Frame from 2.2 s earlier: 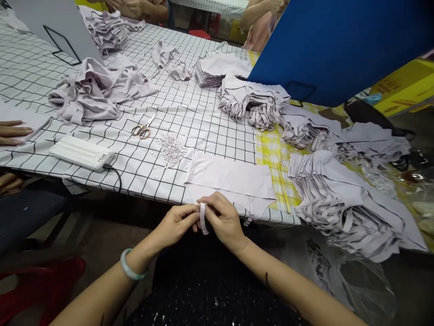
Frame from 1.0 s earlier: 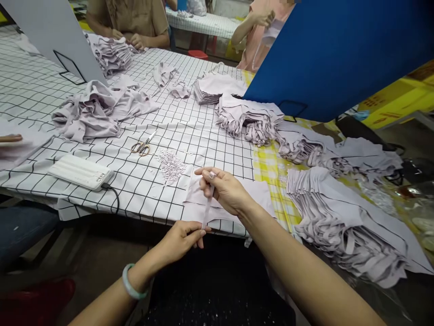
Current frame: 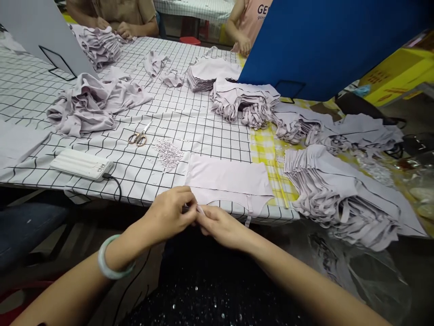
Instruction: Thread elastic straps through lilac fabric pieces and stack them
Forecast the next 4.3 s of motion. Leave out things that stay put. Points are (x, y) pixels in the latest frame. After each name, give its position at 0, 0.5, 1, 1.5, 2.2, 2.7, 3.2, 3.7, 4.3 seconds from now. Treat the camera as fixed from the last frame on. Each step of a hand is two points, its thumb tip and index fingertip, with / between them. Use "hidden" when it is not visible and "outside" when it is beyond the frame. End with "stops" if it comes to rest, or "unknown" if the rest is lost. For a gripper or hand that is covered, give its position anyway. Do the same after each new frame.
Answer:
lilac fabric piece with straps: (227, 182) (227, 177) (227, 174) stops
left hand: (194, 204)/(191, 213) (208, 188)/(215, 188) (209, 184)/(212, 187) (207, 183)/(211, 186) (210, 179)/(211, 182) (210, 179)/(211, 181) (209, 179)/(211, 181) (211, 179)/(212, 181) (207, 187)/(215, 179)
right hand: (192, 215)/(200, 227) (221, 187)/(224, 194) (220, 182)/(221, 187) (219, 183)/(220, 187) (221, 180)/(218, 182) (219, 179)/(218, 181) (220, 178)/(219, 180) (215, 179)/(219, 184) (218, 193)/(216, 198)

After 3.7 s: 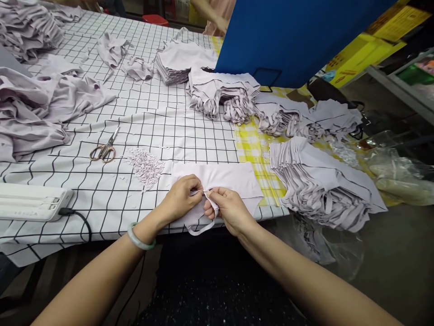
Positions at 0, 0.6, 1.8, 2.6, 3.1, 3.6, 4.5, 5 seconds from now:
lilac fabric piece with straps: (214, 182) (218, 187) (395, 207) (384, 162) (360, 166) (429, 181) stops
left hand: (200, 192)/(201, 195) (197, 202)/(204, 191) unknown
right hand: (204, 193)/(209, 199) (209, 213)/(208, 216) outside (386, 172)/(386, 171) (355, 170)/(346, 160) unknown

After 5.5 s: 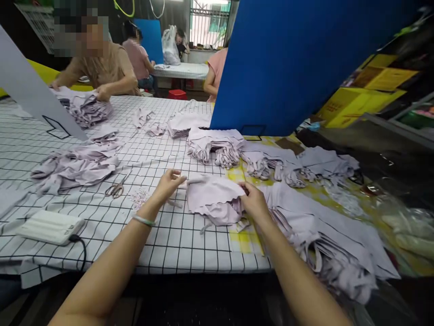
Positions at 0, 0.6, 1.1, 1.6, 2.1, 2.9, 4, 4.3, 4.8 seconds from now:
lilac fabric piece with straps: (214, 195) (234, 192) (215, 215) (212, 223) (206, 267) (193, 242) (205, 236) (212, 235) (204, 241)
crumpled lilac fabric piece with straps: (220, 215) (182, 172) stops
left hand: (186, 173)/(181, 172) (190, 177)/(192, 190) (183, 200)/(181, 197) (182, 209)/(189, 199) (160, 207)/(166, 204) (226, 175)/(241, 170) (179, 242)/(186, 221) (187, 227)/(189, 221) (169, 235)/(181, 212)
right hand: (239, 189)/(236, 185) (285, 193)/(282, 183) (241, 207)/(240, 203) (244, 247)/(244, 252) (230, 216)/(229, 214) (212, 200)/(212, 196) (225, 213)/(224, 214) (229, 244)/(226, 226) (222, 227)/(226, 229)

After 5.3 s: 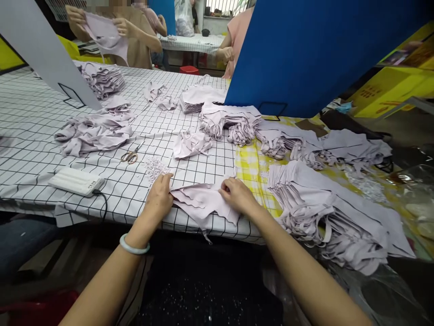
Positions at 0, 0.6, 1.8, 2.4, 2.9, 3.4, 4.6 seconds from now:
lilac fabric piece with straps: (203, 203) (208, 189) (222, 186) (217, 191) (220, 199) (216, 190) (218, 190)
left hand: (165, 192)/(174, 176) (187, 171)/(200, 162) (185, 180)/(190, 171) (182, 183)/(183, 167) (188, 178)/(182, 162) (204, 208)/(201, 206) (203, 203)/(201, 184)
right hand: (221, 191)/(221, 192) (220, 179)/(219, 182) (262, 191)/(259, 181) (262, 201)/(257, 195) (254, 186)/(255, 186) (253, 193)/(254, 195) (252, 180)/(253, 175)

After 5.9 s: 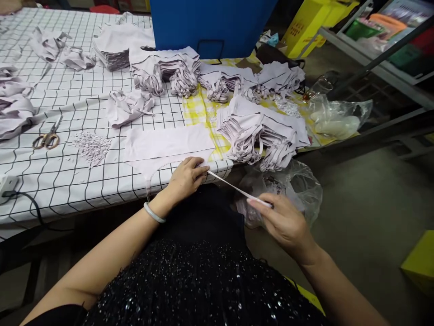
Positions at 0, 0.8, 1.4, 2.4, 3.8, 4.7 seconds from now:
left hand: (204, 175)/(210, 169) (228, 193)/(229, 204) (208, 182)/(215, 184) (200, 164)/(204, 166) (182, 151)/(186, 152) (182, 147)/(183, 149)
right hand: (261, 208)/(243, 201) (222, 192)/(213, 181) (214, 181)/(206, 177) (206, 159)/(202, 170) (189, 139)/(193, 147) (186, 140)/(190, 146)

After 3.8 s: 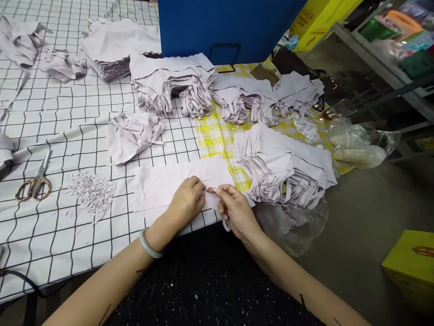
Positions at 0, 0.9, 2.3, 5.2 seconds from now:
left hand: (202, 193)/(206, 193) (202, 188)/(204, 192) (206, 181)/(206, 163) (258, 157)/(265, 143)
right hand: (215, 188)/(217, 193) (209, 185)/(212, 190) (246, 193)/(236, 180) (318, 41)/(323, 30)

